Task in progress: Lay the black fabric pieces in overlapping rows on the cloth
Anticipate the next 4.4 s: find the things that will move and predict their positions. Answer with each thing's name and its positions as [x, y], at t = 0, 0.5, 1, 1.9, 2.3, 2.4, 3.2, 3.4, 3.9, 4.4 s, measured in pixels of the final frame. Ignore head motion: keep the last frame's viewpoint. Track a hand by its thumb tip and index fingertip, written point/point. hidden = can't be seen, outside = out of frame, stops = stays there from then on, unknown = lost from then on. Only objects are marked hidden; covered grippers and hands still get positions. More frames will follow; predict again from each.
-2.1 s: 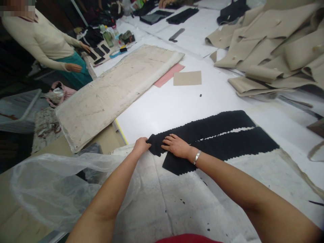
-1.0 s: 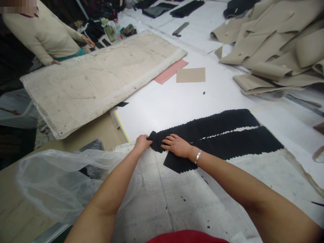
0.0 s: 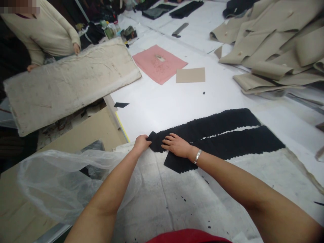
left hand: [151, 142]/[149, 142] [150, 144]/[149, 143] [150, 144]/[148, 142] [147, 145]/[146, 144] [147, 145]/[145, 144] [147, 145]/[144, 145] [144, 144]/[142, 145] [144, 144]/[142, 146] [145, 142]/[145, 143] [143, 118]/[143, 116]
right hand: [169, 148]/[162, 147] [168, 148]/[162, 147] [166, 149]/[159, 148] [165, 149]/[160, 148] [162, 149]/[158, 149] [162, 149]/[158, 148] [161, 150]/[156, 148] stops

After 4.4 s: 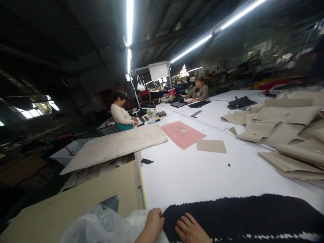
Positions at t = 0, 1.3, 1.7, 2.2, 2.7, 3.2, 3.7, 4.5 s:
left hand: [164, 183]/[164, 180] [159, 222]/[159, 213] [165, 229]/[167, 221] [166, 228]/[164, 223] [167, 211]/[164, 205] [166, 212]/[165, 209] [166, 213]/[165, 211] [166, 213]/[164, 202]
right hand: [180, 237]/[174, 231] [179, 239]/[172, 231] [185, 231]/[178, 223] [179, 231]/[180, 233] [175, 233]/[180, 233] [174, 233]/[179, 234] [175, 232]/[178, 237] [180, 230]/[184, 237]

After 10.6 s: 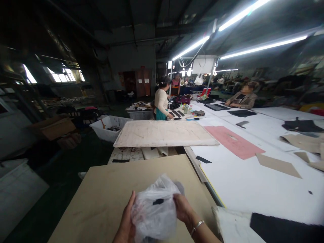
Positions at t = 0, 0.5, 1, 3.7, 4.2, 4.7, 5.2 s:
translucent plastic bag: [156, 209] [161, 211] [166, 212] [175, 212] stops
small stack of black fabric pieces: hidden hidden hidden hidden hidden [187, 214] [205, 222]
loose bunch of black fabric pieces: hidden hidden [166, 204] [173, 201] [178, 204] [179, 203] [179, 201]
left hand: [137, 193]/[145, 199] [148, 191]/[141, 178] [156, 186]/[157, 187] [167, 201]/[169, 195] [172, 195]/[176, 191] unknown
right hand: [166, 195]/[162, 197] [172, 196]/[168, 200] [181, 199]/[179, 198] [179, 215]/[179, 209] unknown

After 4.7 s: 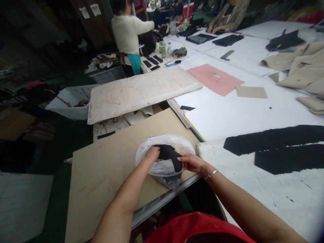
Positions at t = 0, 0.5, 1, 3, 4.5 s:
small stack of black fabric pieces: [176, 161] [192, 162] [206, 158] [272, 202] [152, 186]
loose bunch of black fabric pieces: [168, 154] [167, 154] [180, 162] [221, 204] [157, 153]
right hand: [179, 159]/[174, 157] [195, 165]/[192, 160] [207, 160]/[203, 158] unknown

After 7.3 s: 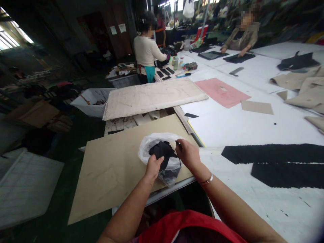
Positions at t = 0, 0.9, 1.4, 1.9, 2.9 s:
small stack of black fabric pieces: [161, 157] [163, 159] [161, 160] [155, 164] [154, 165]
small black fabric piece: [178, 148] [167, 151] hidden hidden hidden
left hand: [165, 157]/[163, 151] [159, 153]/[163, 152] [156, 153]/[162, 152] [154, 160]/[156, 159] [152, 161]/[154, 160]
right hand: [177, 145]/[176, 142] [170, 149]/[169, 150] [164, 151]/[164, 148] [165, 151]/[164, 146] [166, 147]/[167, 148]

